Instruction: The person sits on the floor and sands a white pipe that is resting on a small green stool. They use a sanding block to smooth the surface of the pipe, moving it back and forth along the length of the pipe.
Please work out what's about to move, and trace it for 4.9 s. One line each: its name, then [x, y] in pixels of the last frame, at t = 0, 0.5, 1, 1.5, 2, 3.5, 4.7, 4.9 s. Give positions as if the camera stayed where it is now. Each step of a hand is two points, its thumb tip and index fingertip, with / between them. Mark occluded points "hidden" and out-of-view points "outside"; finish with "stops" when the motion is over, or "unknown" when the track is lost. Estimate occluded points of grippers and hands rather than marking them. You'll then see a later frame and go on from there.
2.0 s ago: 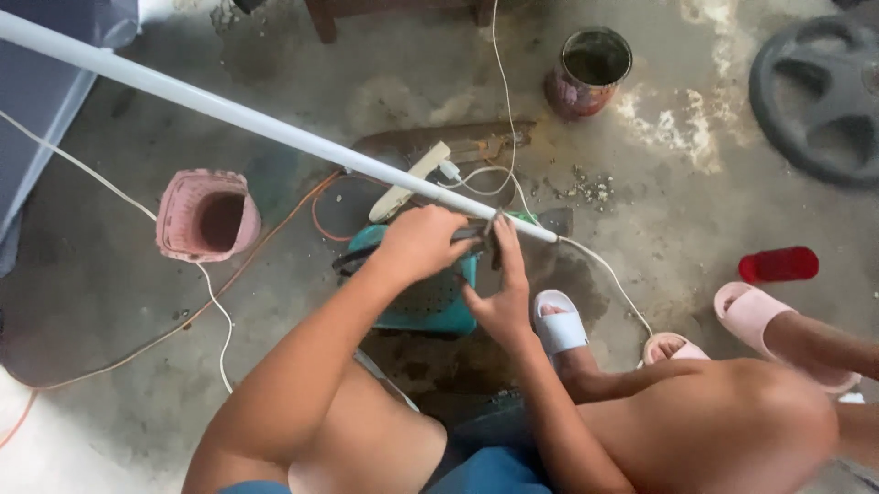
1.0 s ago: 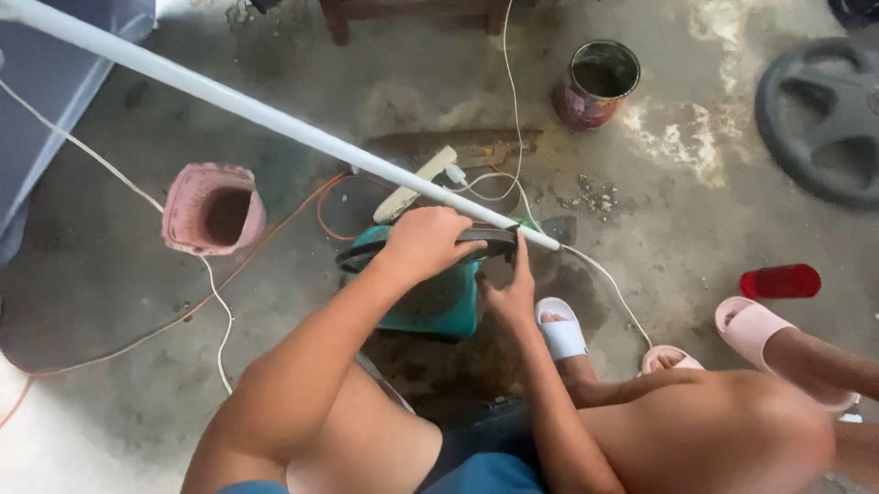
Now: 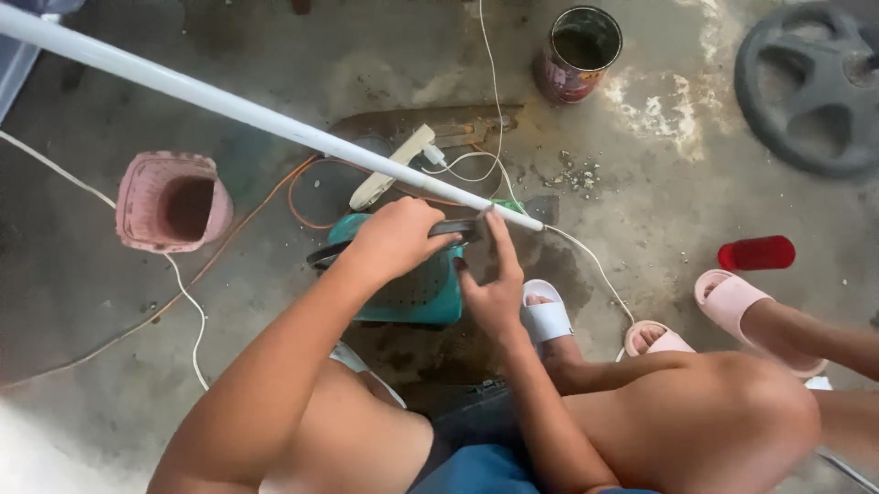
dark round wheel-like part: [394, 242] [409, 247] stops
small dark sanding pad: [482, 229] [492, 237] [507, 236] [501, 241] [507, 241] [493, 238] [487, 238] [501, 239]
right hand: [455, 261]/[488, 211] [481, 244]/[481, 229] [508, 244]/[506, 214] [497, 236]/[491, 216] [506, 238]/[498, 217] [484, 248]/[488, 212] [489, 252]/[482, 213] [496, 249]/[495, 215]

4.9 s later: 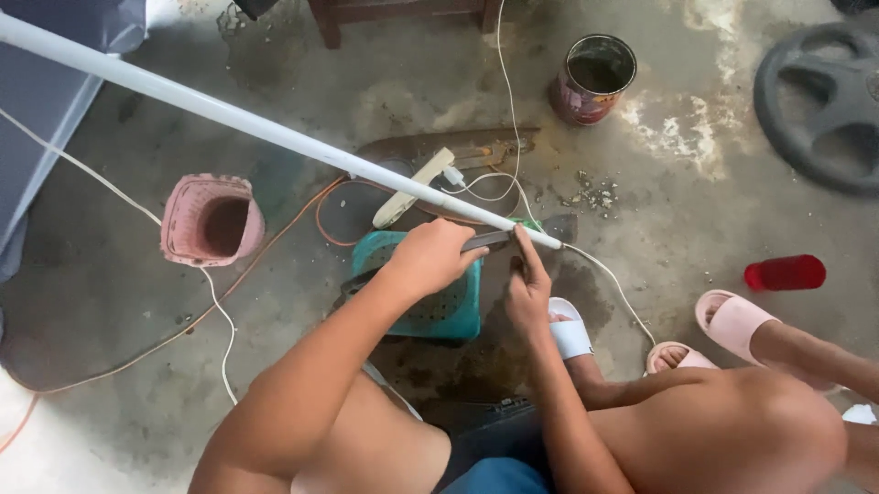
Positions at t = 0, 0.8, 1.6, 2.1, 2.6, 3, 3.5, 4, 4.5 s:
small dark sanding pad: [519, 255] [508, 250] [506, 251] [514, 253] [494, 255] [510, 251] [495, 250] [506, 251] [517, 254]
right hand: [515, 265]/[513, 232] [507, 261]/[501, 226] [506, 261]/[503, 225] [509, 262]/[509, 228] [490, 269]/[494, 228] [508, 264]/[507, 228] [502, 261]/[491, 227] [510, 262]/[498, 227] [511, 268]/[511, 226]

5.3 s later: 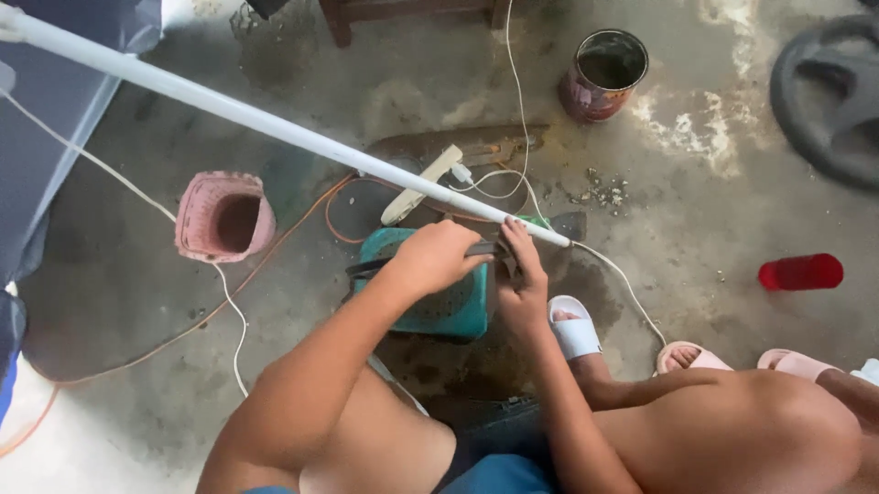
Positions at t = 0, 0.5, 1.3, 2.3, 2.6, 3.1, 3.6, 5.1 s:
left hand: [480, 255]/[469, 258] [480, 260]/[472, 249] [490, 256]/[462, 233] [489, 258]/[461, 237] [484, 259]/[455, 239] stops
right hand: [497, 264]/[501, 221] [492, 271]/[517, 223] [474, 273]/[508, 230] [473, 286]/[513, 239] [474, 285]/[508, 242] [469, 281]/[508, 228] [473, 282]/[512, 231] [471, 284]/[509, 239]

